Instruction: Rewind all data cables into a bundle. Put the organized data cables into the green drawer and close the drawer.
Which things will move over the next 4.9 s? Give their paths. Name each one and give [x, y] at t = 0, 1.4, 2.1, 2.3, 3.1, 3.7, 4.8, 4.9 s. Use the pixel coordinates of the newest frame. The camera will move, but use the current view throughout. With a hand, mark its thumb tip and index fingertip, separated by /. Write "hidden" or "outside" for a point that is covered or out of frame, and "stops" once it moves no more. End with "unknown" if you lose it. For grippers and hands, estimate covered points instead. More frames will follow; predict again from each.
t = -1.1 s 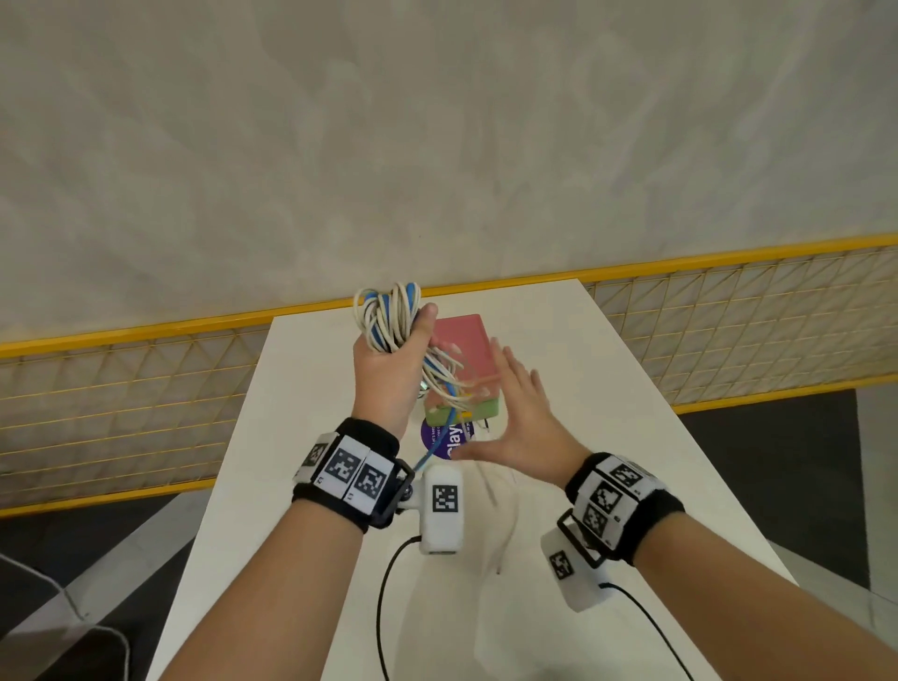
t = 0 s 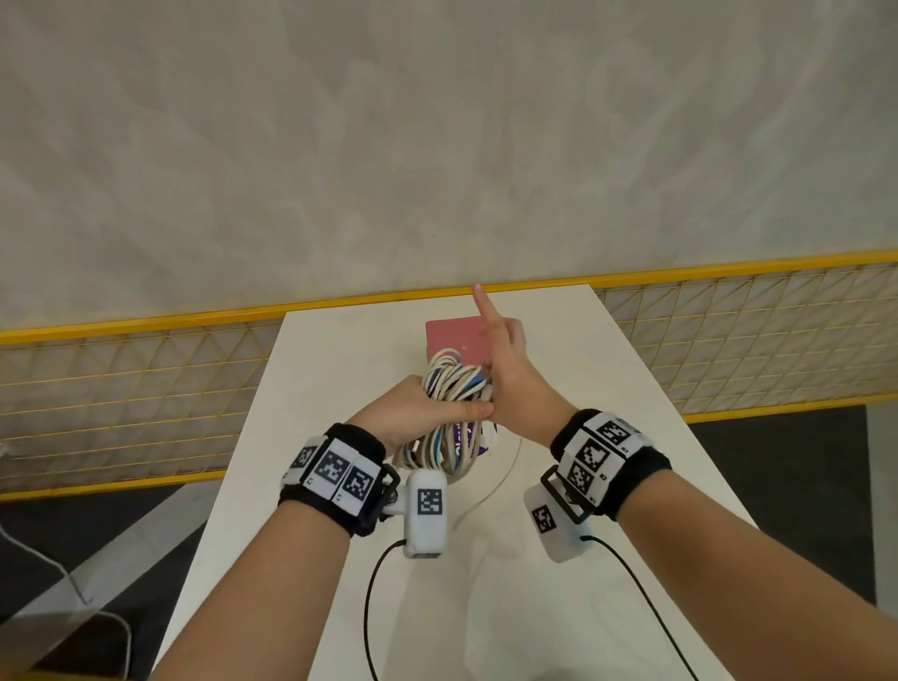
bundle of white and blue data cables: [450, 407] [436, 386] [420, 389] [417, 391] [429, 376] [455, 388] [475, 422] [457, 423]
green drawer with yellow handle: [477, 412] [477, 412] [477, 412] [477, 412] [477, 412] [489, 407] [495, 417] [490, 415]
left hand: [494, 406]/[481, 399] [466, 357]/[459, 360] [447, 369]/[438, 375] [443, 371]/[441, 379] [442, 382]/[434, 377] [460, 398]/[448, 357] [476, 430]/[471, 419] [475, 418]/[470, 419]
right hand: [461, 394]/[481, 288] [467, 380]/[445, 368] [499, 380]/[487, 384] [474, 396]/[470, 363] [518, 386]/[529, 361] [476, 414]/[491, 404] [505, 456]/[512, 390] [492, 454]/[492, 392]

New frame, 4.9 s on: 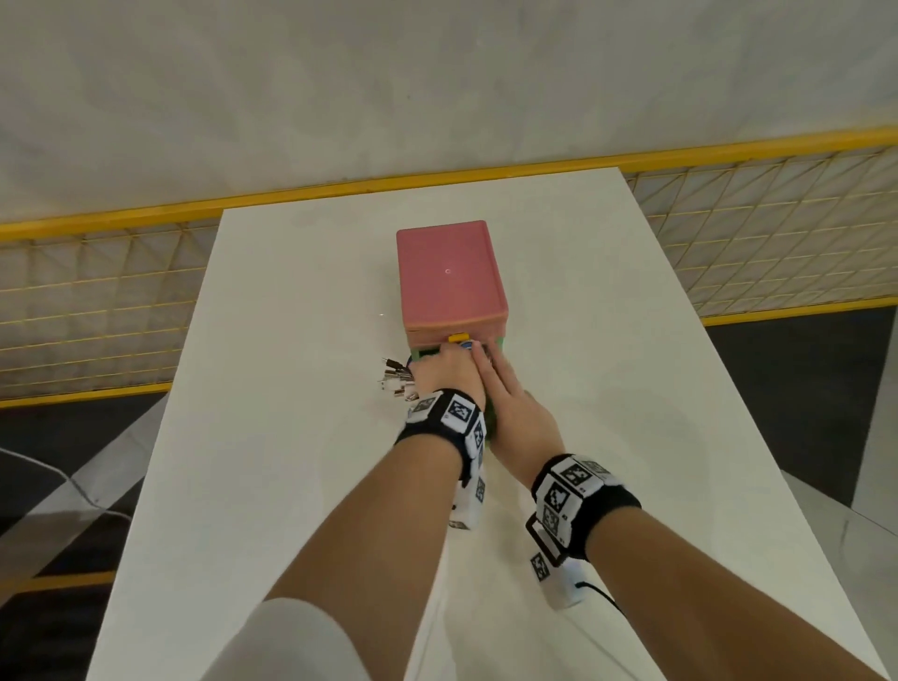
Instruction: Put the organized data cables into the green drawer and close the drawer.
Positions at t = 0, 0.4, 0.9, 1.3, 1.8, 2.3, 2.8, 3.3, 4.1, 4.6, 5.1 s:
bundle of white and blue data cables: [438, 371] [461, 371] [464, 371] [464, 371] [470, 375] [462, 375] [462, 380] [465, 383] [452, 361] [453, 359] [444, 361]
green drawer with yellow handle: [485, 397] [485, 397] [485, 397] [485, 397] [485, 397] [485, 397] [465, 411] [467, 414] [456, 382] [450, 382] [448, 380]
left hand: [460, 366]/[454, 365] [464, 390]/[439, 368] [478, 402]/[438, 353] [483, 412]/[445, 358] [481, 397]/[471, 364] [482, 412]/[490, 406] [466, 425]/[482, 419] [410, 357]/[429, 299] [401, 360]/[430, 299] [410, 366]/[431, 300] [413, 365]/[431, 299]
right hand: [479, 416]/[481, 341] [478, 422]/[477, 350] [480, 421]/[478, 345] [480, 417]/[482, 351] [502, 411]/[486, 375] [517, 420]/[486, 388] [519, 468]/[504, 437] [529, 409]/[489, 384] [489, 385]/[475, 364] [489, 385]/[465, 372] [485, 387]/[460, 377]

